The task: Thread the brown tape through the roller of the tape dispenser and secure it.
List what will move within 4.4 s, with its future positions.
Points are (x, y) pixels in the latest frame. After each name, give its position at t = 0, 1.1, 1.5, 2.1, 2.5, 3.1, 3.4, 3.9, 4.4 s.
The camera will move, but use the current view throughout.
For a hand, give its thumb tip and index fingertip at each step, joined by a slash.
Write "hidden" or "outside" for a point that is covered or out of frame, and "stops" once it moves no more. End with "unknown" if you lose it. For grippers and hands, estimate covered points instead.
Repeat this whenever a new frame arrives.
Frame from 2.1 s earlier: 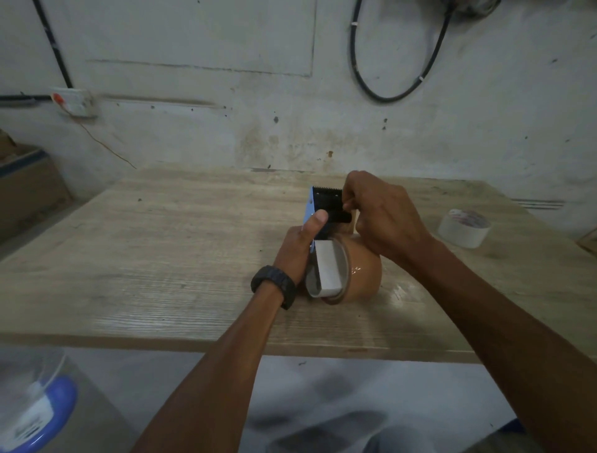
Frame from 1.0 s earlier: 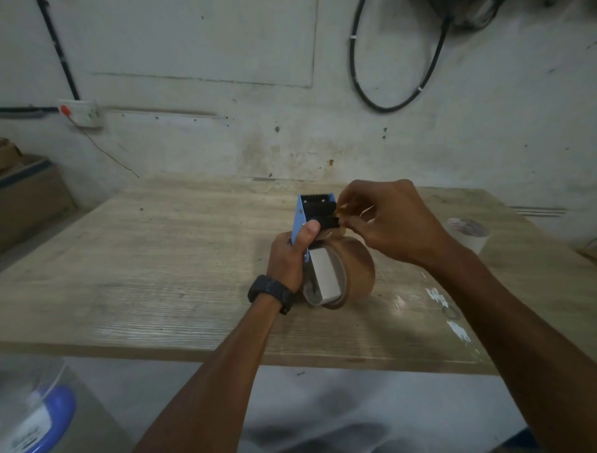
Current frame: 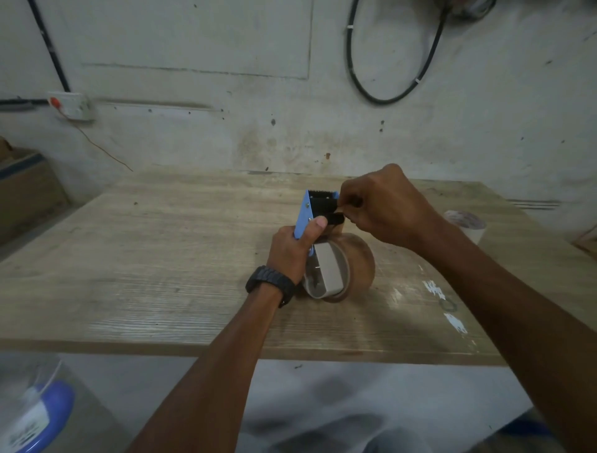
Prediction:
blue tape dispenser: (318, 230) (318, 234) (300, 225) (299, 224) (288, 221) (310, 232) stops
brown tape roll: (346, 266) (345, 272) (337, 256) (330, 249) (316, 248) (333, 270) (335, 272) (332, 267) (335, 272)
left hand: (325, 217)/(319, 244) (324, 221)/(327, 242) (306, 201)/(317, 223) (298, 205)/(312, 227) (294, 201)/(308, 225) (309, 212)/(313, 240) (316, 214)/(316, 242) (310, 212)/(310, 241) (316, 214)/(312, 245)
right hand: (345, 203)/(341, 204) (347, 213)/(336, 208) (349, 185)/(351, 179) (322, 228)/(325, 233) (297, 235)/(317, 219) (333, 194)/(322, 192) (344, 190)/(327, 188) (346, 170)/(336, 175) (338, 210)/(335, 209)

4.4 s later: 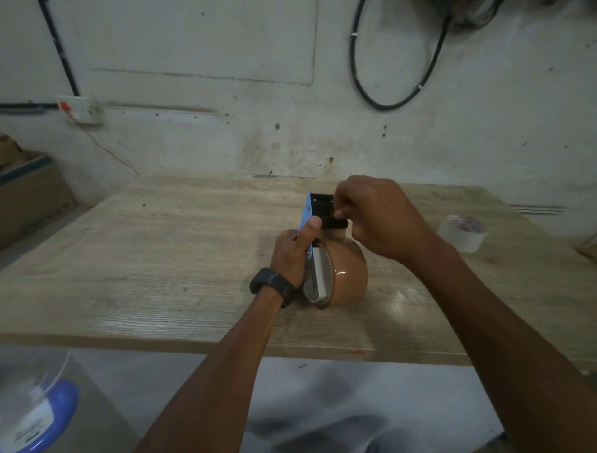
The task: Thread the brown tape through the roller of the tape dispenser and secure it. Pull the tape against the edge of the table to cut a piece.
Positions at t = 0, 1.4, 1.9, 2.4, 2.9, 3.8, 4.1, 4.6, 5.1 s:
blue tape dispenser: (319, 234) (320, 233) (323, 234) (322, 234) (323, 233) (349, 234) (356, 244) (360, 302) (366, 396)
brown tape roll: (339, 273) (342, 269) (344, 271) (342, 270) (346, 268) (347, 274) (348, 276) (350, 354) outside
left hand: (321, 216)/(317, 247) (325, 217)/(319, 246) (326, 216)/(320, 246) (320, 212)/(320, 244) (324, 217)/(332, 237) (316, 174)/(328, 208) (330, 197)/(338, 196) (344, 240)/(341, 243) (356, 287)/(333, 287)
right hand: (342, 213)/(340, 212) (337, 212)/(331, 198) (346, 210)/(342, 208) (348, 195)/(346, 198) (357, 188)/(350, 184) (351, 234)/(355, 243) (361, 239)/(357, 257) (352, 297)/(342, 310) (364, 387)/(345, 400)

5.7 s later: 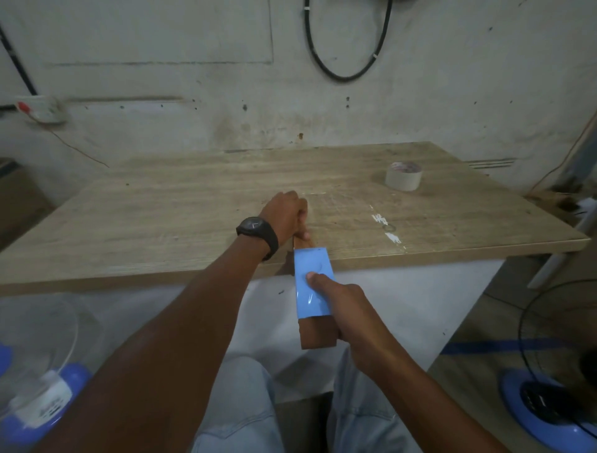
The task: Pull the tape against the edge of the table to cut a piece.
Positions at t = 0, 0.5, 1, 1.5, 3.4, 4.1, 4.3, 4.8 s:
blue tape dispenser: (314, 282) (315, 284) (312, 300) (316, 301) (306, 317) (321, 191) (317, 193) (317, 196)
brown tape roll: (317, 327) (318, 328) (320, 348) (319, 343) (322, 350) (341, 231) (345, 204) (345, 206)
left hand: (302, 235)/(299, 223) (308, 231)/(295, 239) (302, 231)/(291, 238) (324, 245)/(292, 239) (328, 254)/(293, 232) (296, 219)/(296, 216) (290, 209)/(293, 205) (290, 205)/(291, 204)
right hand: (303, 273)/(307, 291) (305, 269)/(314, 293) (300, 284)/(313, 307) (303, 284)/(305, 299) (301, 298)/(305, 310) (318, 211)/(331, 211) (312, 211)/(319, 211) (308, 216)/(319, 210)

